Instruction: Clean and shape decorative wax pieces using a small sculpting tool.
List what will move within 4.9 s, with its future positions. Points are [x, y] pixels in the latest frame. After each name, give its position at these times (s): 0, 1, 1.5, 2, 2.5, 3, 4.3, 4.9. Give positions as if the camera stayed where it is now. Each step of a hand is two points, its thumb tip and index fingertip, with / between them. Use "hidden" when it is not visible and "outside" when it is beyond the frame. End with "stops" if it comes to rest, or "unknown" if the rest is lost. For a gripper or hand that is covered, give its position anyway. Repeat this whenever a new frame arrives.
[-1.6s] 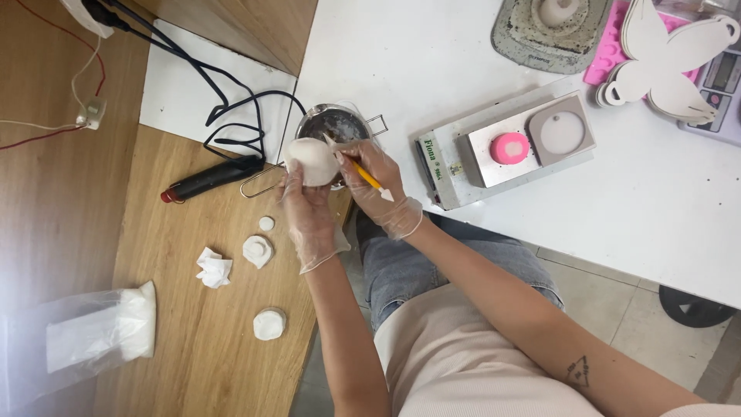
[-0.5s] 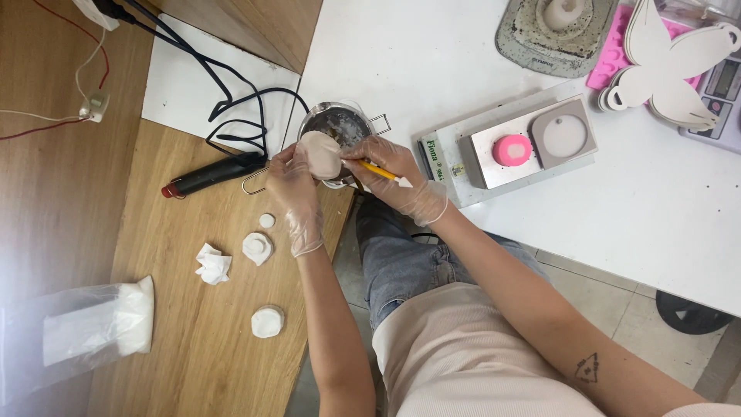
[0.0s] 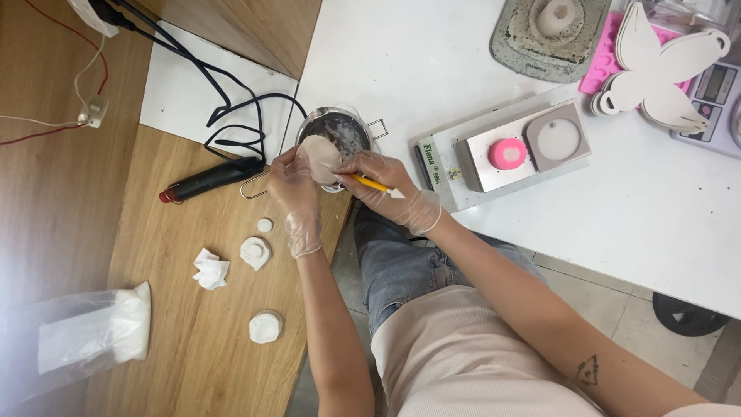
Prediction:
yellow sculpting tool with white tips: [368, 182] [387, 167] [383, 165] [394, 159] [388, 168] [380, 171] [379, 171] [393, 172]
large cupped white wax piece: [320, 159] [320, 162] [320, 162] [321, 162] [317, 157] [316, 161] [304, 158] [309, 150]
left hand: [299, 153]/[297, 151] [307, 163]/[310, 142] [306, 160]/[315, 144] [302, 152]/[312, 137] [297, 157]/[305, 137] [295, 154]/[301, 137] [284, 157]/[284, 133] [286, 167]/[286, 148]
right hand: [341, 176]/[343, 166] [361, 160]/[358, 153] [353, 158]/[349, 155] [366, 153]/[363, 150] [359, 159]/[355, 155] [352, 163]/[348, 160] [348, 177]/[344, 169] [367, 178]/[364, 170]

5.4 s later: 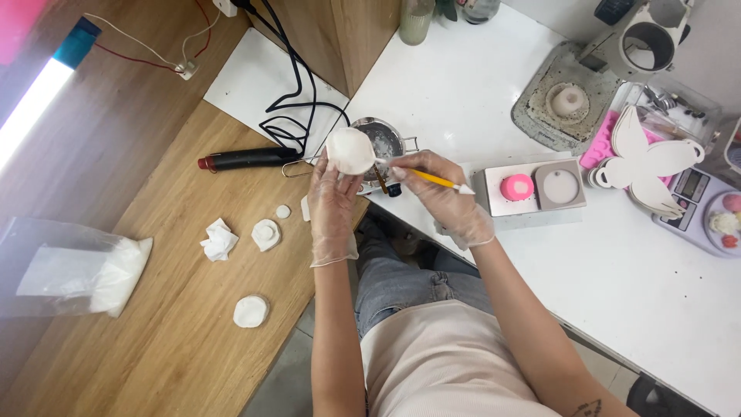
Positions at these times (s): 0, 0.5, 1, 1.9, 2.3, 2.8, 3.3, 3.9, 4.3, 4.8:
yellow sculpting tool with white tips: [424, 175] [410, 165] [426, 146] [422, 157] [416, 161] [460, 199] [390, 237] [385, 229] [383, 232] [414, 235]
large cupped white wax piece: [350, 151] [358, 146] [370, 134] [379, 136] [366, 135] [286, 220] [285, 266] stops
left hand: [330, 165]/[330, 148] [347, 158]/[342, 130] [351, 141]/[365, 130] [359, 142]/[360, 137] [344, 144]/[351, 132] [274, 223]/[282, 212] [278, 277]/[255, 278] [368, 255]/[335, 232] [373, 251]/[338, 232] [385, 254]/[353, 226]
right hand: [398, 175]/[391, 167] [386, 170]/[383, 164] [401, 150]/[393, 143] [401, 165]/[396, 158] [398, 168]/[393, 159] [431, 194]/[424, 189] [381, 235]/[374, 236] [377, 228]/[374, 224] [375, 230]/[370, 226] [412, 232]/[400, 223]

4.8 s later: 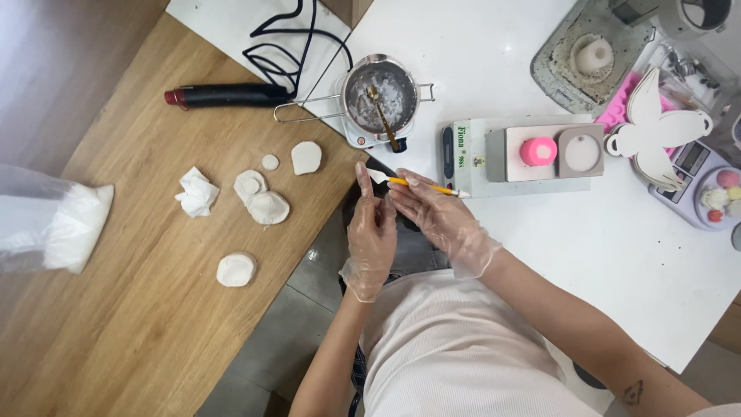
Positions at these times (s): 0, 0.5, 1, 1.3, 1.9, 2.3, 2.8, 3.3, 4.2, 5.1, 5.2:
yellow sculpting tool with white tips: [417, 184] [437, 119] [443, 103] [442, 152] [325, 228] [322, 222] [305, 227] [308, 229] [429, 140] [478, 154] [471, 166]
large cupped white wax piece: [267, 207] [267, 207] [267, 207] [267, 207] [272, 231] [261, 212] [252, 210] stops
flat white wax piece: [306, 158] [306, 158] [306, 158] [306, 158] [306, 158] [306, 158] [306, 158] [306, 158] [306, 158] [316, 174] [321, 174]
left hand: [390, 200]/[360, 166] [397, 135]/[393, 114] [295, 178]/[287, 160] [257, 266]/[235, 259] [272, 231]/[262, 239] [253, 217]/[259, 219] [291, 253]/[257, 250] [290, 243]/[263, 236] [374, 135]/[384, 147] [328, 184]/[301, 157] [333, 186]/[313, 157]
right hand: [416, 180]/[401, 172] [426, 116]/[420, 109] [432, 99]/[427, 96] [425, 146]/[417, 141] [319, 229]/[317, 227] [313, 223]/[312, 223] [298, 227]/[296, 220] [298, 229]/[298, 228] [423, 136]/[412, 124] [464, 150]/[454, 141] [456, 160]/[446, 150]

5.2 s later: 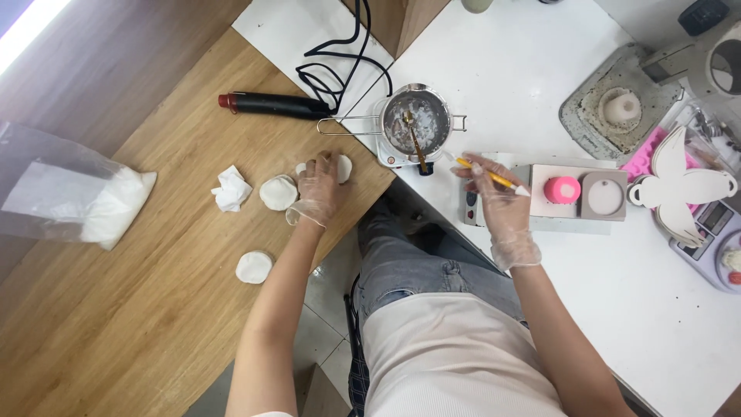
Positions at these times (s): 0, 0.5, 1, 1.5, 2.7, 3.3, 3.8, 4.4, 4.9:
yellow sculpting tool with white tips: [487, 174] [421, 218] [382, 185] [361, 194] [448, 149] [475, 169] [463, 189] [469, 190] [482, 188]
flat white wax piece: [340, 168] [317, 153] [309, 150] stops
left hand: [350, 180]/[335, 151] [307, 140]/[307, 144] [339, 203]/[315, 181] [342, 200]/[320, 180] [404, 134]/[421, 140] [360, 192]/[343, 167] [364, 194]/[353, 170] [365, 194]/[348, 166] [346, 189]/[360, 182]
right hand: [474, 166]/[466, 156] [410, 220]/[403, 212] [379, 179]/[371, 176] [356, 189]/[350, 187] [441, 144]/[437, 132] [465, 166]/[459, 155] [450, 183]/[443, 168] [456, 185]/[451, 170] [470, 182]/[466, 166]

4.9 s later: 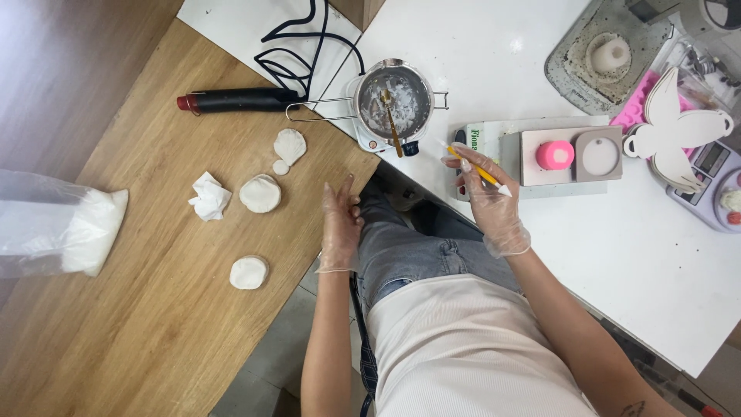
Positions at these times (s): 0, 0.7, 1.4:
yellow sculpting tool with white tips: [476, 169] [449, 123] [370, 204]
left hand: [334, 185]/[348, 173] [352, 115]/[395, 119] [328, 161]/[312, 137]
right hand: [462, 165]/[456, 148] [440, 121]/[428, 111] [364, 211]/[353, 194]

